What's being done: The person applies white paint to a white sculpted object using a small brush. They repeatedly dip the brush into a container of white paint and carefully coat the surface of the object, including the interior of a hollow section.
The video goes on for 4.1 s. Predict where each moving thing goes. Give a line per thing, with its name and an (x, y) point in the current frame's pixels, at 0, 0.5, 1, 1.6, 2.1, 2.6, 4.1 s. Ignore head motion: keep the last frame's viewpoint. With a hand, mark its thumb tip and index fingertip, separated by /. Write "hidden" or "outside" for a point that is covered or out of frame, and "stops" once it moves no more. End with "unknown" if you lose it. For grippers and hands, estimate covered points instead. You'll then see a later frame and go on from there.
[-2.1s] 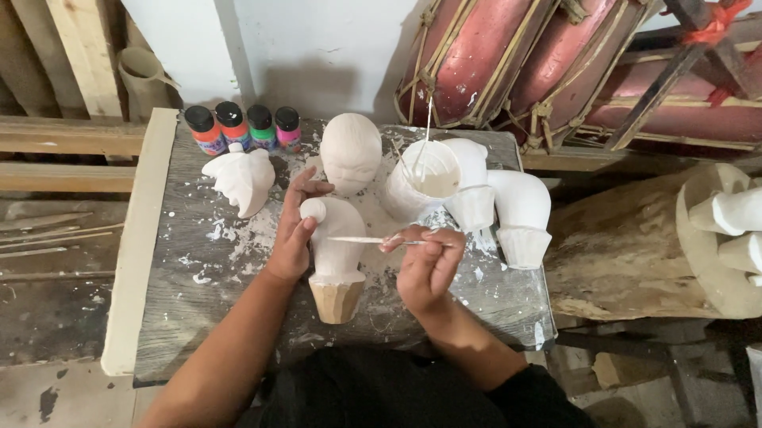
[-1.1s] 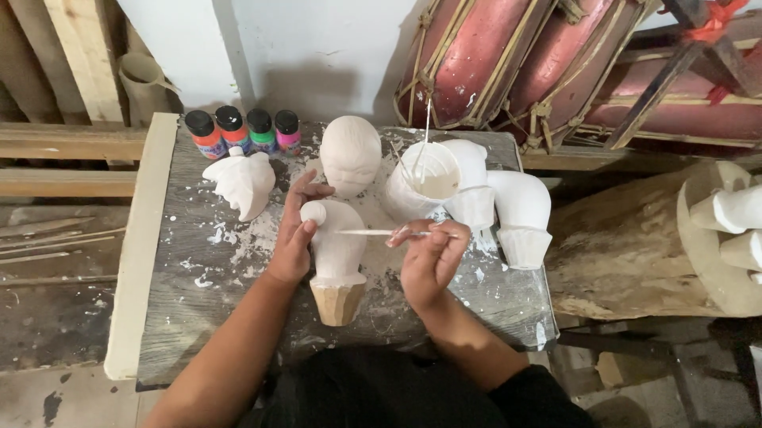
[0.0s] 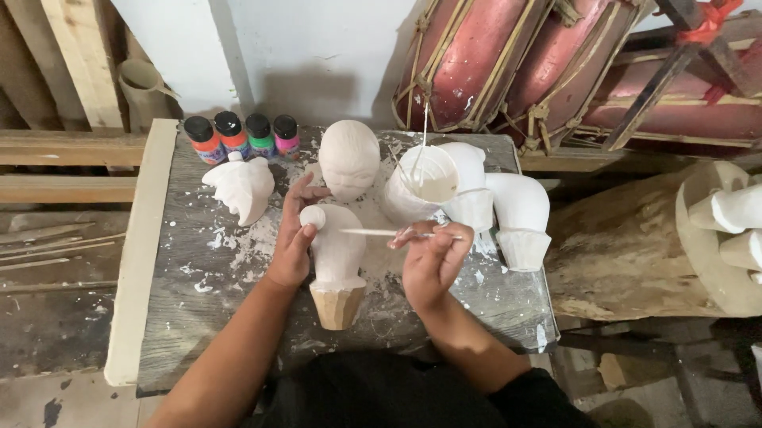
small white paintbrush: (399, 233) (389, 236) (386, 229) (402, 215) (397, 216) (387, 227) (353, 255)
right hand: (448, 239)/(438, 230) (437, 238)/(428, 231) (435, 228)/(425, 221) (453, 219)/(444, 211) (447, 220)/(438, 214) (439, 224)/(429, 220) (384, 297)/(373, 294)

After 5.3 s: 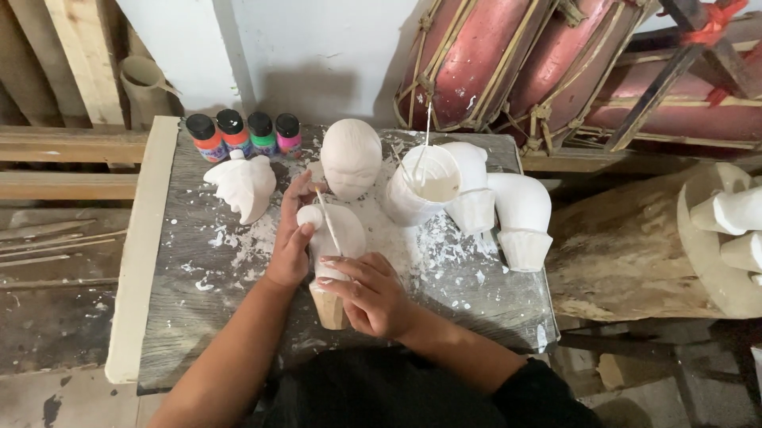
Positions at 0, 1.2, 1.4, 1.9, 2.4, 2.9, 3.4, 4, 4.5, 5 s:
small white paintbrush: (337, 246) (333, 254) (336, 261) (336, 263) (330, 274) (332, 265) (428, 217) (396, 227) (392, 232) (389, 232)
right hand: (346, 289)/(319, 285) (329, 298)/(331, 306) (326, 303)/(330, 308) (334, 304)/(333, 308) (330, 319)/(312, 320) (326, 318)/(305, 319) (467, 230)/(473, 229) (419, 228)/(427, 229) (414, 233)/(423, 235) (411, 232)/(420, 236)

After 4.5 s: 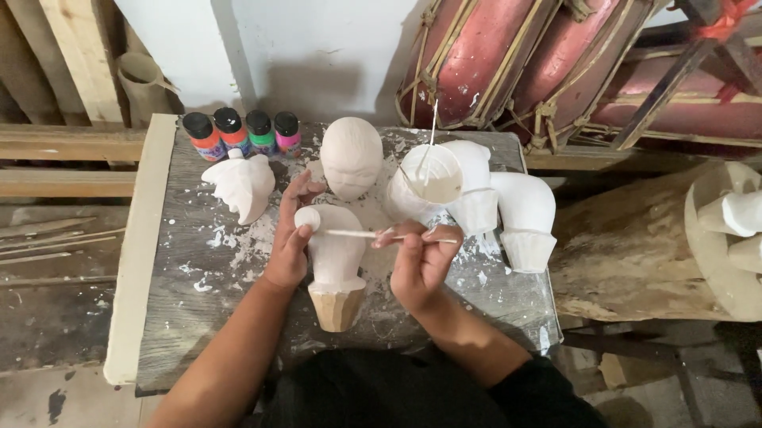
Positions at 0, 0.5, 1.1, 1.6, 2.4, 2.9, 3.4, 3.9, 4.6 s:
small white paintbrush: (391, 235) (388, 235) (401, 221) (393, 231) (396, 219) (387, 221) (395, 217) (383, 227) (389, 233)
right hand: (413, 236)/(422, 238) (410, 235)/(420, 239) (426, 221)/(434, 224) (421, 230)/(429, 231) (426, 218)/(435, 218) (413, 219)/(423, 222) (420, 221)/(429, 224) (402, 231)/(415, 232) (406, 232)/(421, 233)

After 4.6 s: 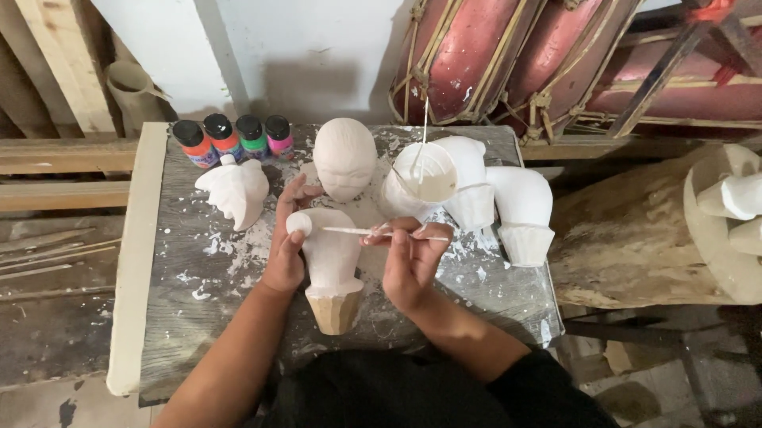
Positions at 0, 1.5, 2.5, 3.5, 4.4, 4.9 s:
small white paintbrush: (383, 234) (393, 232) (402, 235) (465, 172) (427, 178) (425, 177)
right hand: (400, 232)/(416, 233) (409, 226)/(424, 228) (415, 229)/(430, 229) (491, 165)/(487, 156) (424, 187)/(418, 182) (425, 185)/(418, 181)

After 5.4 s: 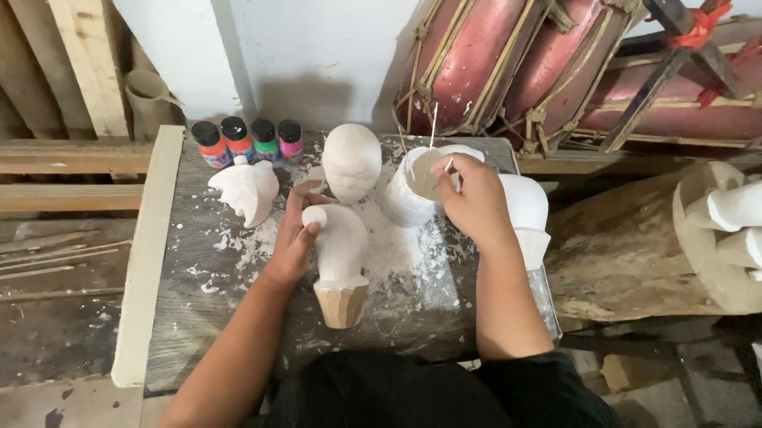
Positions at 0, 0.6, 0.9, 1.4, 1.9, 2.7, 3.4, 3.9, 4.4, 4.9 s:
white-painted wooden puppet torso: (341, 260) (341, 261) (339, 260) (364, 257) (344, 227) (332, 230) (366, 235) (375, 236) (371, 234) (361, 231)
small white paintbrush: (446, 166) (446, 166) (436, 168) (443, 164) (435, 169) (458, 178) (466, 173) (459, 181) (482, 155) (437, 184)
left hand: (314, 223)/(315, 181) (315, 223)/(312, 174) (311, 224)/(309, 171) (373, 260)/(376, 195) (325, 265)/(330, 180) (268, 259)/(329, 218) (310, 262)/(377, 226) (306, 262)/(377, 223) (315, 263)/(369, 229) (297, 259)/(357, 231)
right hand: (441, 175)/(433, 174) (440, 175)/(439, 162) (435, 177)/(426, 169) (440, 168)/(433, 159) (436, 171)/(430, 178) (452, 180)/(448, 181) (457, 176)/(450, 173) (457, 181)/(448, 181) (536, 128)/(529, 137) (485, 140)/(472, 135)

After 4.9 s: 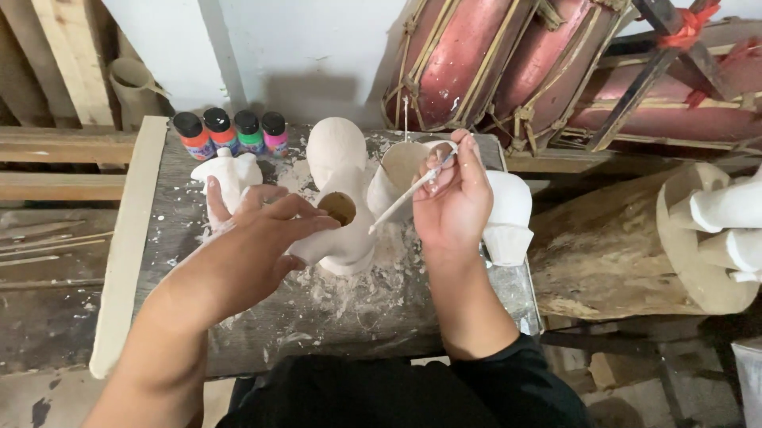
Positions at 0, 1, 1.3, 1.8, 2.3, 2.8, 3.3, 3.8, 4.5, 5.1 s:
small white paintbrush: (419, 184) (422, 210) (417, 215) (414, 224) (419, 214) (427, 212) (433, 212) (429, 215) (415, 207) (431, 197)
left hand: (276, 257)/(338, 230) (276, 259)/(343, 231) (284, 262)/(341, 232) (276, 261)/(341, 235) (273, 263)/(336, 234) (279, 258)/(337, 235) (272, 263)/(335, 236) (287, 264)/(334, 231) (292, 263)/(331, 231) (283, 262)/(330, 233)
right hand: (467, 142)/(454, 136) (470, 191)/(468, 183) (462, 202)/(461, 192) (455, 215)/(449, 206) (462, 201)/(459, 191) (475, 202)/(471, 193) (482, 203)/(482, 191) (475, 207)/(478, 197) (461, 195)/(460, 185) (478, 182)/(475, 173)

